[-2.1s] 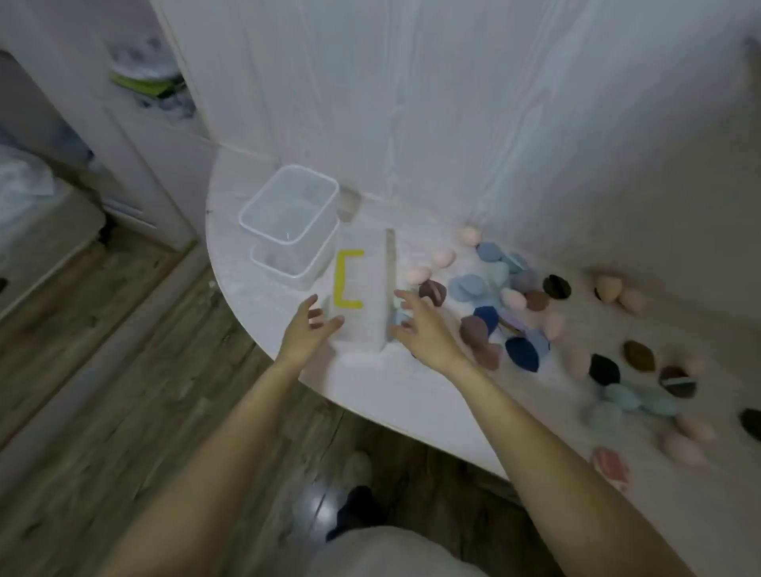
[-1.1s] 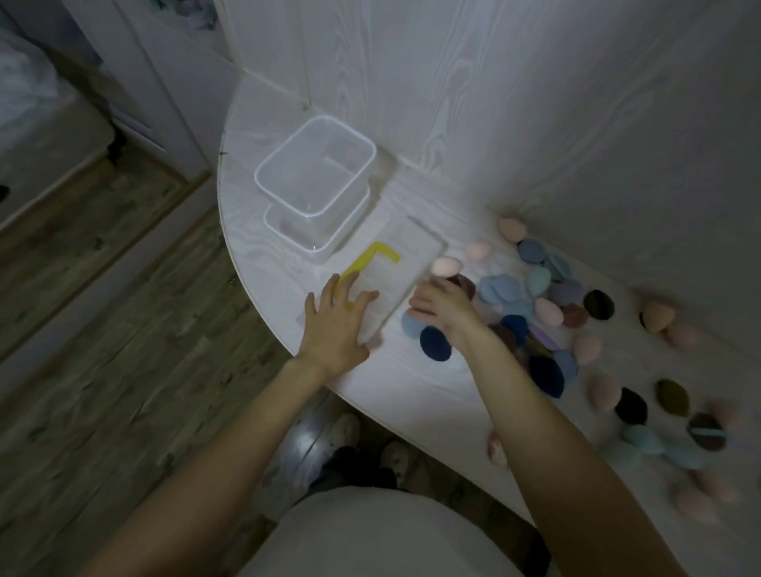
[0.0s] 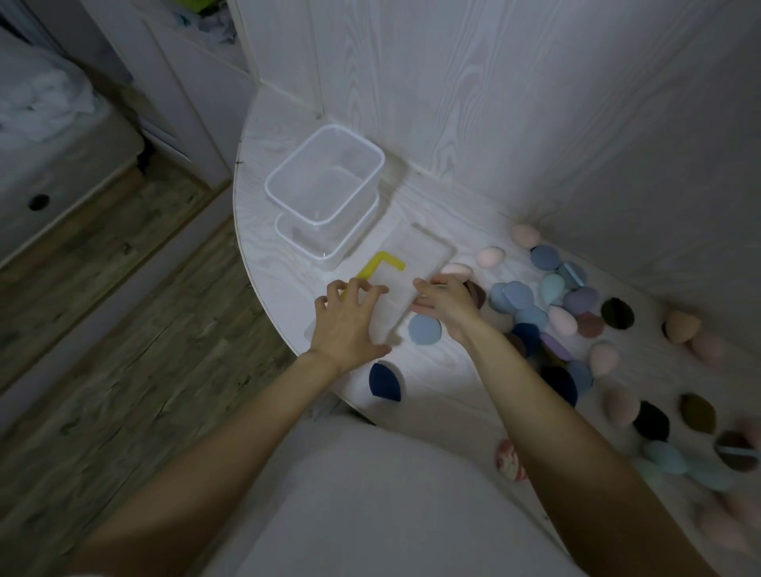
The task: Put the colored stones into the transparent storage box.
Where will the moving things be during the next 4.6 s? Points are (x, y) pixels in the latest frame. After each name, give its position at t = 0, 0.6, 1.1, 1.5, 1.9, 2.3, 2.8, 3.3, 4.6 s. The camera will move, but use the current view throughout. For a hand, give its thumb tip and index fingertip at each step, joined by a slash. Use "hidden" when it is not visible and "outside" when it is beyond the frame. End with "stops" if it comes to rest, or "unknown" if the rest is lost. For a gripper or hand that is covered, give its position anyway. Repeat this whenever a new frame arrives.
clear compartment box with yellow handle: (390, 280) (403, 266) (378, 272) (378, 274) (383, 267) stops
light blue round puff: (424, 328) (424, 328) (424, 328) (424, 328) (424, 328) (424, 328) (424, 328) (430, 330) (354, 340)
brown puff with ribbon: (474, 294) (474, 294) (474, 294) (474, 294) (474, 294) (474, 294) (474, 294) (492, 286) (366, 310)
left hand: (391, 345)/(383, 285) (397, 312)/(391, 256) (348, 257)/(343, 228) (335, 244)/(333, 221) (381, 383)/(405, 363) (398, 391)/(408, 362) (415, 373)/(422, 351) (433, 317)/(444, 300) (340, 353)/(349, 331)
right hand: (412, 280)/(417, 283) (418, 241)/(428, 259) (412, 281)/(431, 257) (414, 284)/(430, 261) (480, 355)/(474, 345) (500, 363)/(494, 347) (479, 297)/(480, 296) (484, 282)/(495, 284) (377, 306)/(384, 303)

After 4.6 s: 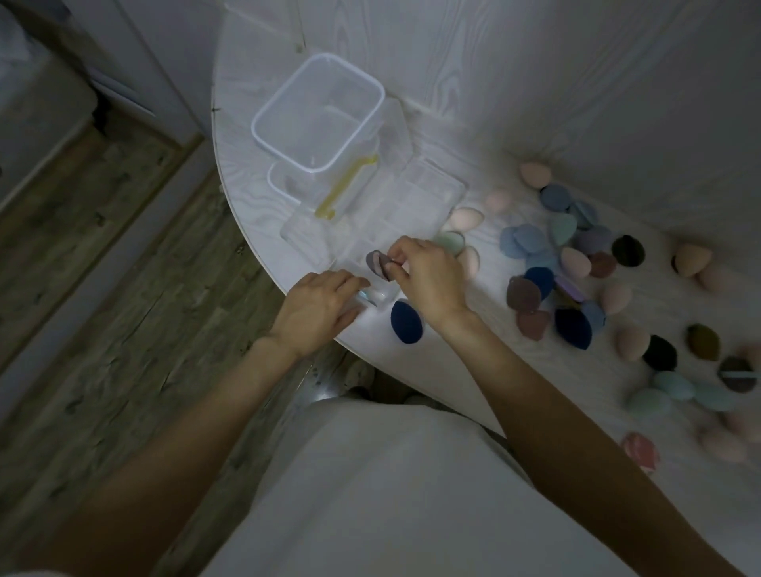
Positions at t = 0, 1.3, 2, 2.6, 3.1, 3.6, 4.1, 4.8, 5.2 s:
brown round puff: (523, 294) (509, 296) (425, 250) (387, 261) stops
light blue round puff: (529, 239) (529, 239) (529, 239) (529, 239) (529, 239) (535, 237) (532, 220) (387, 283) (375, 291)
light blue puff with ribbon: (542, 259) (542, 259) (542, 259) (542, 259) (542, 259) (542, 259) (550, 242) (449, 267) (432, 273)
left hand: (354, 311)/(361, 288) (374, 278)/(380, 265) (394, 284)/(387, 265) (369, 282)/(378, 275) (388, 259)/(400, 249) (532, 235)/(527, 214) (530, 215)/(530, 207) (368, 281)/(379, 276) (362, 287)/(376, 282)
right hand: (390, 260)/(395, 256) (519, 303)/(523, 301) (439, 254)/(444, 251) (402, 269)/(402, 272) (420, 261)/(414, 253) (571, 259)/(563, 265) (567, 253)/(568, 247) (461, 271)/(465, 262) (444, 278)/(448, 269)

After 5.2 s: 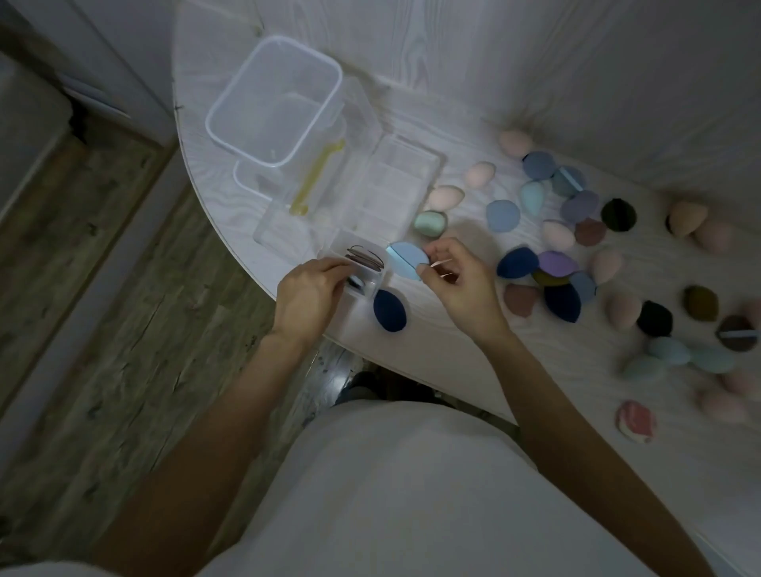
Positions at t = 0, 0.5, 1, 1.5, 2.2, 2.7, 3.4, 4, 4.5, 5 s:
light blue puff with ribbon: (407, 259) (353, 261) (350, 267) (353, 285) hidden hidden hidden hidden hidden hidden
light blue round puff: (502, 215) (502, 215) (502, 215) (502, 215) (507, 213) (491, 225) (381, 237) hidden hidden hidden
periwinkle blue round puff: (539, 165) (539, 165) (539, 165) (539, 165) (539, 165) (535, 173) (446, 220) (384, 231) (373, 242) hidden
left hand: (340, 280)/(353, 274) (340, 294)/(340, 279) (336, 301)/(347, 283) (335, 290)/(341, 282) (498, 207)/(501, 191) (489, 223)/(489, 217) (370, 229)/(377, 227) (357, 247)/(369, 239) (356, 247)/(361, 236) (425, 200)/(429, 201)
right hand: (419, 265)/(421, 255) (366, 271)/(367, 262) (365, 277)/(363, 269) (363, 279)/(370, 287) (566, 179)/(563, 165) (543, 175)/(542, 173) (460, 223)/(464, 212) (385, 232)/(383, 231) (384, 237)/(384, 246) (450, 226)/(442, 221)

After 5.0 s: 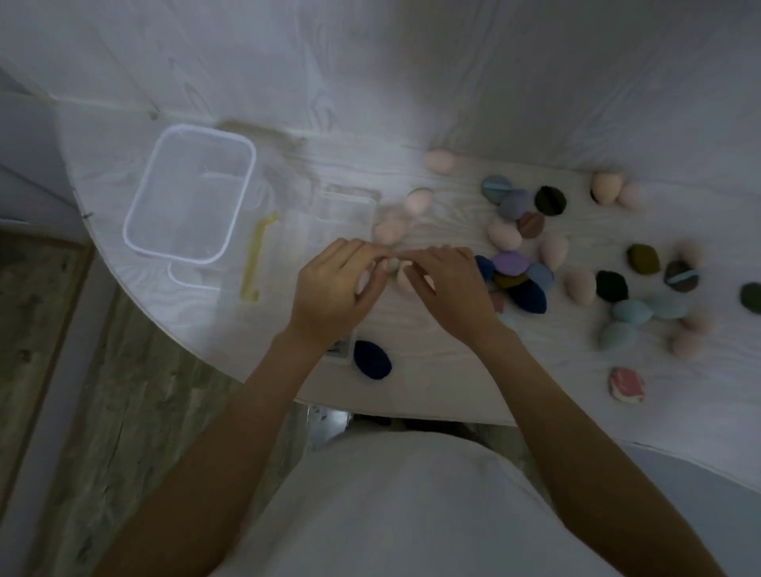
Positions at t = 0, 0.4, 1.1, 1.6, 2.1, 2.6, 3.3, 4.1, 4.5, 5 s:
grey-blue puff with light blue ribbon: (496, 188) (496, 188) (484, 190) (340, 252) (340, 283) (345, 285) hidden hidden hidden hidden
periwinkle blue round puff: (540, 276) (540, 276) (566, 251) (434, 263) (416, 261) (413, 254) (339, 276) (343, 288) (341, 285) (338, 281)
left hand: (380, 253)/(384, 252) (488, 205)/(492, 183) (486, 188)/(484, 183) (337, 251)/(332, 248) (327, 282)/(336, 273) (326, 286)/(336, 273) (336, 291)/(334, 296) (330, 285)/(329, 288) (330, 285)/(329, 291) (329, 292)/(322, 316)
right hand: (410, 265)/(401, 260) (571, 280)/(565, 268) (561, 253)/(573, 255) (436, 263)/(439, 261) (421, 260)/(420, 253) (418, 252)/(416, 246) (352, 273)/(356, 275) (351, 269)/(354, 274) (351, 280)/(359, 285) (353, 277)/(356, 276)

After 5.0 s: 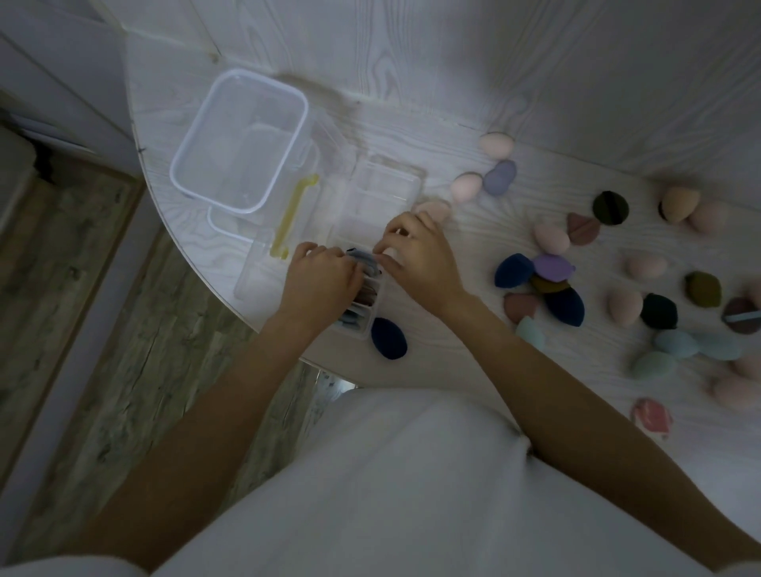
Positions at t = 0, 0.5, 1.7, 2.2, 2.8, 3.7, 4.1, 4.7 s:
dusty pink teardrop puff: (521, 306) (521, 306) (522, 301) (480, 261) (368, 237) stops
purple round puff: (553, 267) (553, 267) (580, 262) (555, 244) (425, 193) (375, 225) (379, 219) (384, 214)
olive yellow puff: (549, 284) (549, 284) (549, 284) (549, 284) (549, 284) (549, 284) (549, 284) (573, 278)
left hand: (353, 264)/(343, 287) (462, 309)/(466, 295) (521, 308)/(517, 297) (478, 261)/(477, 254) (357, 233)/(363, 233) (357, 253)/(363, 240) (364, 248)/(369, 242) (571, 270)/(578, 249)
right hand: (380, 253)/(383, 252) (527, 306)/(524, 300) (578, 280)/(588, 254) (564, 247)/(562, 240) (441, 187)/(437, 176) (388, 206)/(375, 196) (402, 222)/(387, 215) (623, 232)/(618, 220)

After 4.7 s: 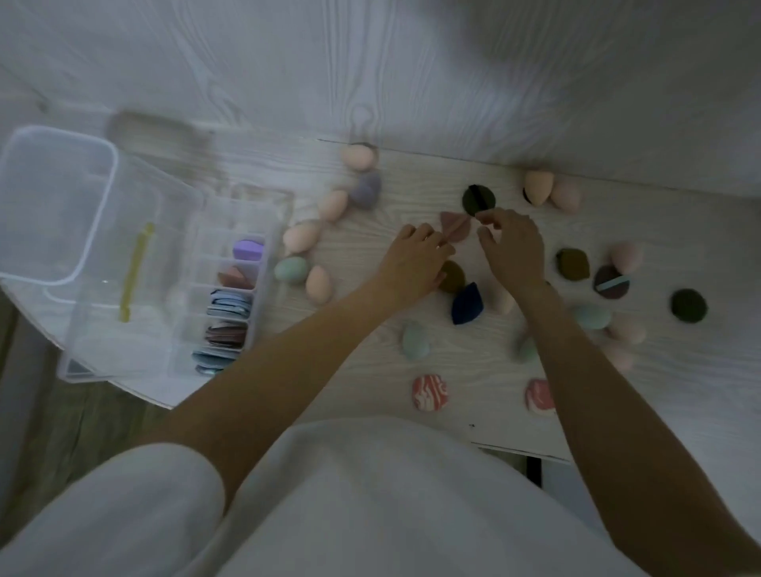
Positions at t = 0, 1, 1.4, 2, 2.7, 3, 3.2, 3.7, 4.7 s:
dusty pink puff with ribbon: (455, 226) (240, 258) (231, 277) stops
olive yellow puff: (451, 277) (193, 302) (183, 276) (230, 243) (252, 250) (246, 250) (242, 249) (231, 249) (227, 248)
left hand: (443, 271)/(449, 249) (181, 306)/(177, 298) (163, 281)/(163, 270) (209, 242)/(220, 230) (240, 237)/(243, 233) (224, 246)/(230, 250) (217, 252)/(224, 252) (216, 265)/(222, 254) (203, 249)/(216, 242)
right hand: (484, 227)/(480, 214) (254, 256)/(254, 248) (227, 269)/(239, 274) (268, 244)/(273, 253) (265, 241)/(265, 245) (261, 256)/(263, 259) (262, 251)/(260, 254) (232, 230)/(239, 238) (247, 234)/(257, 234)

